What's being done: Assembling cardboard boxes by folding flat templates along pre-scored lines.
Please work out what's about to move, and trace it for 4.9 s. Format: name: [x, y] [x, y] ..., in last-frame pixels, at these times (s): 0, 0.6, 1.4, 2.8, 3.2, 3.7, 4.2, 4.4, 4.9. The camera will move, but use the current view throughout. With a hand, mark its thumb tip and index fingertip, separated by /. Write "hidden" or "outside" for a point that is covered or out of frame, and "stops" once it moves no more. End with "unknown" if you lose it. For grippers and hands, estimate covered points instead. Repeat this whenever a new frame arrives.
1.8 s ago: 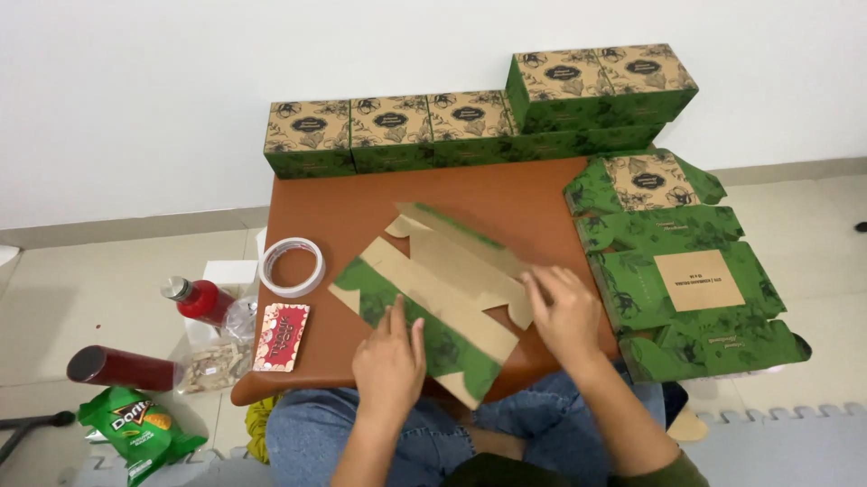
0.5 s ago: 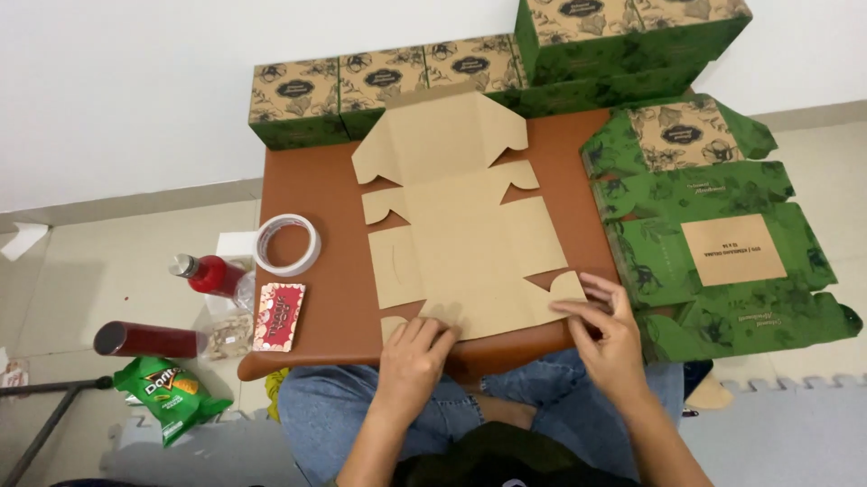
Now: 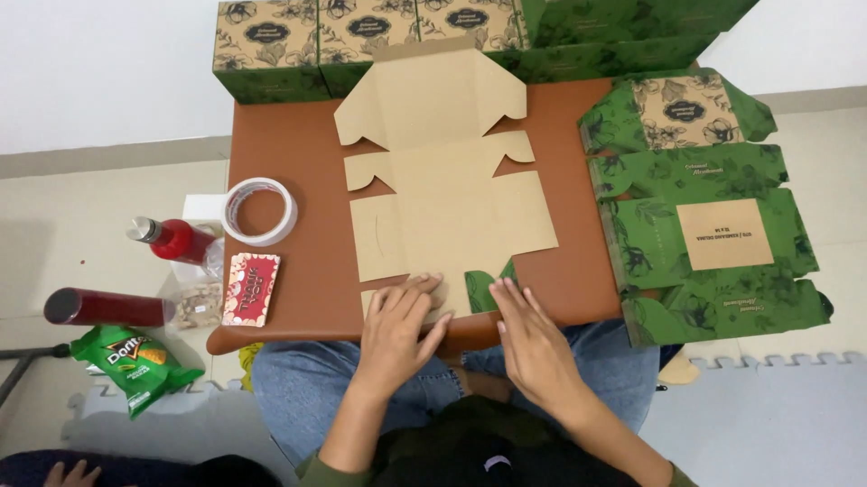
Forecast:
green and kraft floral cardboard box: [444, 196] [437, 193] [427, 200] [440, 205] [441, 205] [443, 203] [442, 205] stops
left hand: [448, 315]/[436, 302] [467, 307]/[438, 305] [482, 276]/[461, 212] [490, 295]/[462, 239] [491, 294]/[462, 239] [493, 293]/[465, 238] [495, 296]/[465, 240] [494, 294]/[463, 239] [482, 297]/[460, 254]
right hand: [501, 326]/[496, 286] [497, 337]/[487, 301] [492, 294]/[483, 259] [497, 236]/[471, 199] [491, 230]/[492, 185] [493, 204]/[487, 156] [487, 206]/[484, 171] [468, 186]/[467, 157] [494, 296]/[484, 256]

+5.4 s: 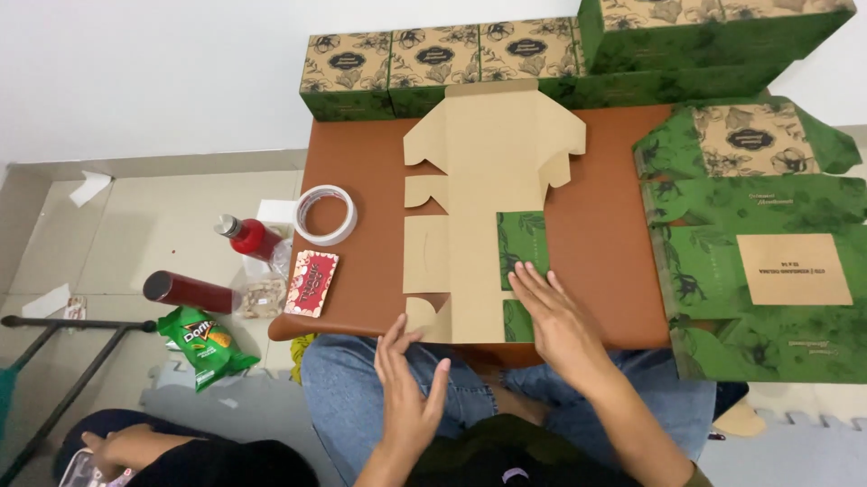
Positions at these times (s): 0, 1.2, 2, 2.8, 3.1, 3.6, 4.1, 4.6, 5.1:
green and kraft floral cardboard box: [493, 216] [492, 213] [493, 211] [491, 213] [491, 211] [491, 212] [489, 209] [490, 226] [492, 255]
left hand: [447, 364]/[419, 335] [503, 376]/[497, 320] [503, 327]/[478, 279] [485, 250]/[474, 222] [491, 316]/[480, 275] [484, 246]/[444, 205] [484, 231]/[464, 193] [480, 217]/[470, 187] [463, 219]/[457, 211]
right hand: [533, 313]/[513, 276] [531, 317]/[496, 287] [527, 317]/[498, 295] [533, 310]/[496, 277] [533, 310]/[493, 277] [533, 307]/[494, 278] [531, 306]/[494, 279] [527, 320]/[495, 299] [527, 358]/[499, 321]

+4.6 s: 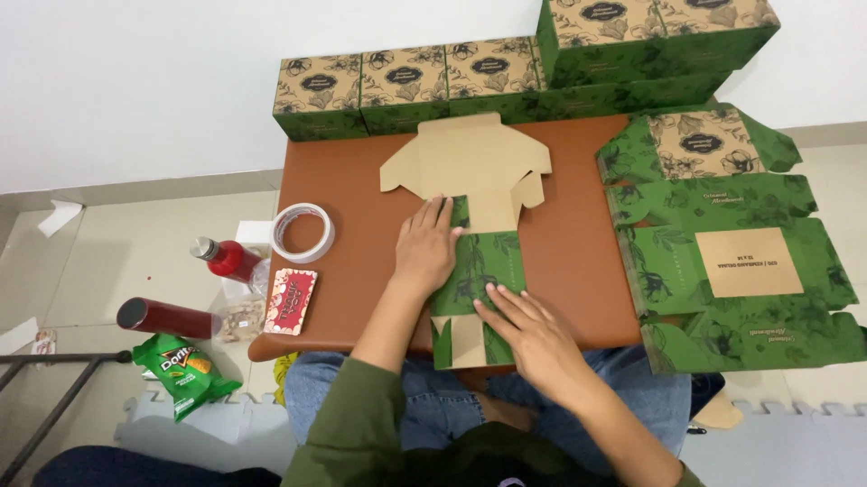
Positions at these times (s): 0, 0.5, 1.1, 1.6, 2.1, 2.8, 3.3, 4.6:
green and kraft floral cardboard box: [469, 238] [472, 266] [476, 265] [476, 265] [475, 264] [462, 258] [467, 267] [458, 269]
left hand: [459, 230]/[448, 201] [443, 232]/[436, 225] [444, 236]/[441, 199] [452, 194]/[444, 166] [450, 195]/[442, 166] [381, 248]/[347, 234] [385, 298]/[346, 286] [510, 313]/[507, 318]
right hand: [508, 328]/[477, 309] [510, 365]/[481, 331] [509, 364]/[482, 331] [508, 363]/[483, 333] [506, 363]/[482, 334] [656, 316]/[640, 274] [612, 325]/[610, 309] [557, 318]/[547, 322]

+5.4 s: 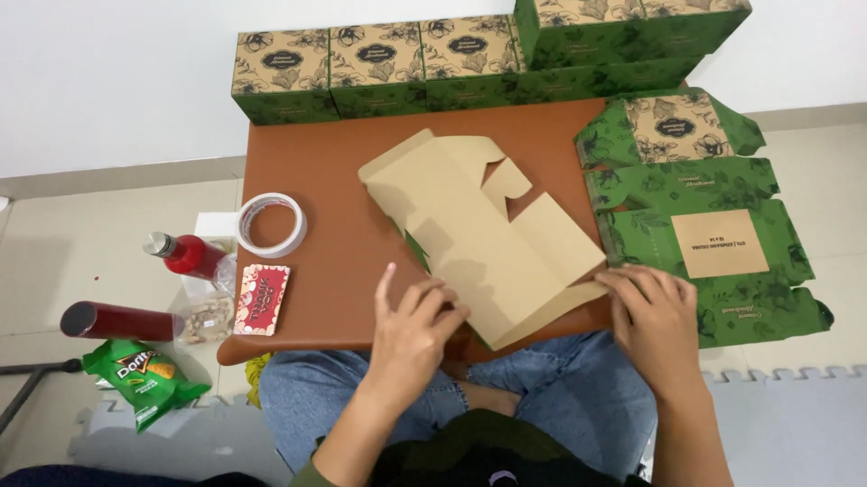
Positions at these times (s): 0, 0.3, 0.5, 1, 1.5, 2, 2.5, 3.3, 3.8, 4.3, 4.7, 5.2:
green and kraft floral cardboard box: [481, 243] [495, 238] [480, 238] [457, 248] [458, 245] [466, 243] [469, 239] [475, 240] [469, 234] [467, 233] [458, 235] [463, 228]
left hand: [457, 310]/[465, 313] [411, 284]/[432, 245] [462, 382]/[460, 333] [418, 376]/[406, 369] [418, 338]/[410, 339] [430, 329]/[425, 328] [432, 324]/[431, 313] [437, 332]/[439, 321] [387, 300]/[349, 257] [435, 319]/[436, 287] [434, 299]/[436, 290] [430, 297]/[443, 286]
right hand: [616, 291]/[594, 276] [561, 357]/[559, 348] [478, 378]/[475, 362] [474, 323]/[470, 315] [473, 316]/[457, 303] [542, 306]/[513, 274] [520, 294]/[503, 286] [487, 311]/[467, 300] [504, 285]/[477, 285] [483, 341]/[476, 308] [492, 332]/[474, 309] [464, 362]/[460, 307]

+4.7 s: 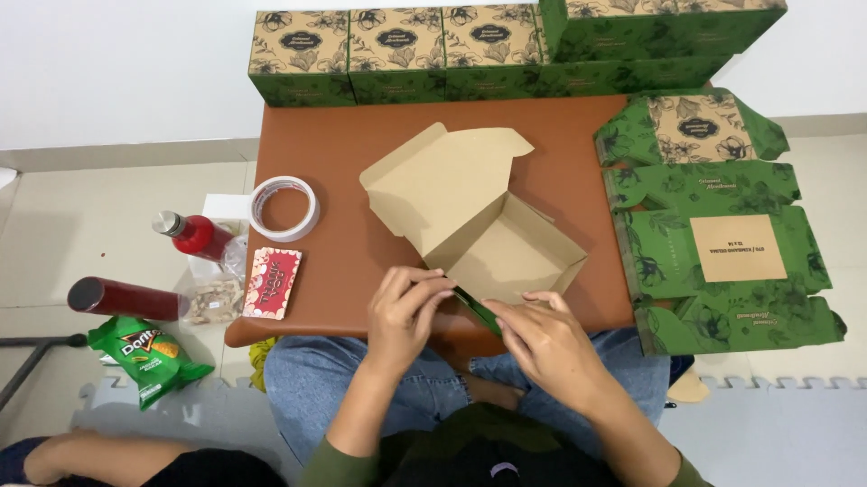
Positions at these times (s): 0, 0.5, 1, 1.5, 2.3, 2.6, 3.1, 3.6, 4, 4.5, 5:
green and kraft floral cardboard box: [474, 227] [479, 220] [487, 224] [492, 228] [494, 213] [490, 211] [496, 208] [499, 240] [501, 262] stops
red thank-you card: [272, 283] [272, 283] [271, 278] [269, 279] [499, 238] [494, 239] [493, 246] [493, 246] hidden hidden hidden
left hand: [447, 291]/[450, 283] [443, 289]/[457, 279] [295, 291]/[272, 281] [270, 296]/[271, 289] [485, 246]/[488, 264] [474, 255]/[479, 270] [438, 170]/[401, 123] [428, 238]/[413, 196] [425, 279]/[429, 215] [427, 300]/[439, 238] [445, 309]/[447, 293]
right hand: [506, 327]/[488, 303] [476, 356]/[474, 300] [511, 328]/[491, 311] [505, 330]/[495, 307] [510, 249]/[516, 250] [499, 250]/[513, 262] [584, 150]/[595, 128] [583, 229]/[590, 192] [581, 278]/[565, 228] [572, 310]/[557, 252] [562, 317]/[563, 290]

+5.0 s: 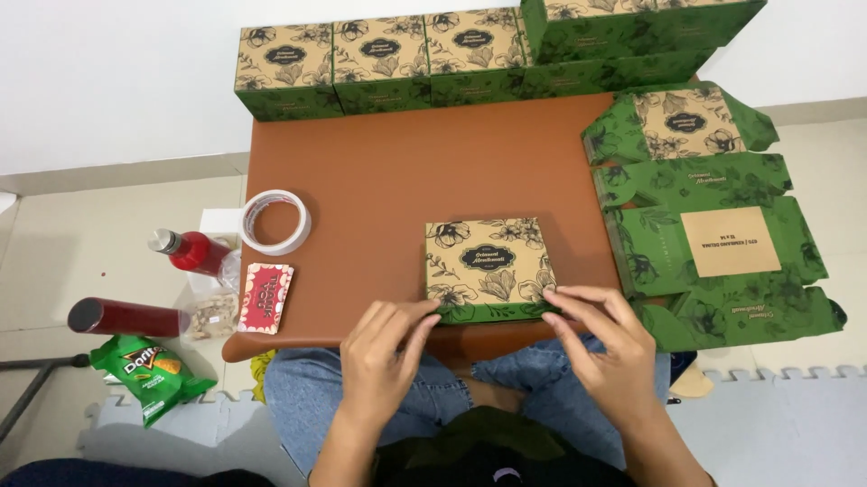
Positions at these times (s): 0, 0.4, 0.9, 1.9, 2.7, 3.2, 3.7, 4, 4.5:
green and kraft floral cardboard box: [489, 268] [490, 267] [491, 265] [486, 108] [485, 25] [490, 12] stops
left hand: [431, 319]/[433, 303] [432, 320]/[433, 310] [429, 315]/[431, 306] [433, 156]/[436, 154] [458, 92]/[448, 79] [464, 96]/[452, 68] [460, 105]/[451, 71] [454, 110]/[448, 85] [455, 186]/[441, 157]
right hand: [550, 322]/[549, 295] [548, 323]/[547, 303] [548, 322]/[546, 307] [544, 149]/[534, 143] [517, 92]/[524, 71] [518, 95]/[522, 62] [512, 100]/[520, 62] [503, 105]/[508, 103] [503, 159]/[500, 137]

